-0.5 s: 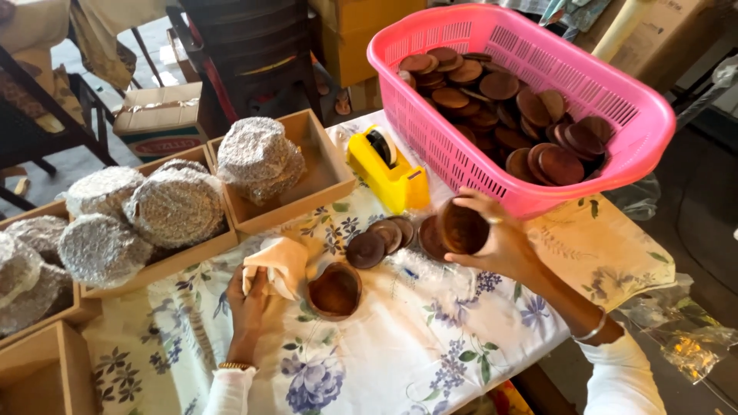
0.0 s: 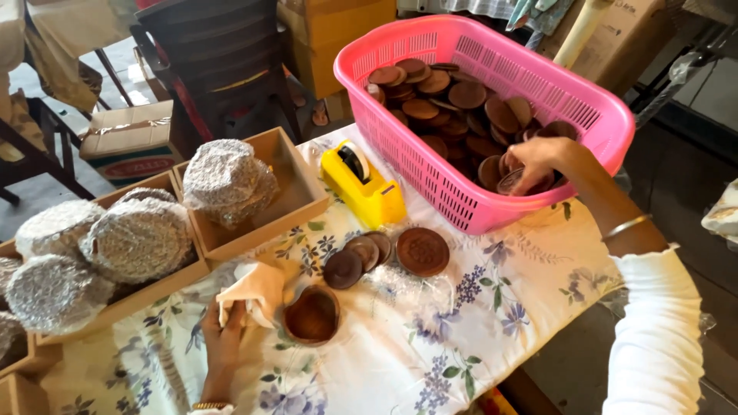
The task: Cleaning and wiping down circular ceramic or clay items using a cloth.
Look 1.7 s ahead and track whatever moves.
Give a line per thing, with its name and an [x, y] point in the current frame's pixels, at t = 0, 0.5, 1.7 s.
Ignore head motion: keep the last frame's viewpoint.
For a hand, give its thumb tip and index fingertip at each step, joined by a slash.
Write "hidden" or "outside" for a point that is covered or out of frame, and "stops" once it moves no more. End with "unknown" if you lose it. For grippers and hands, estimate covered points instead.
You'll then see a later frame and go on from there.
small brown clay bowl: [518, 182] [492, 187] hidden
right hand: [512, 192]/[509, 158] [407, 134]/[402, 123] [406, 164]/[407, 175]

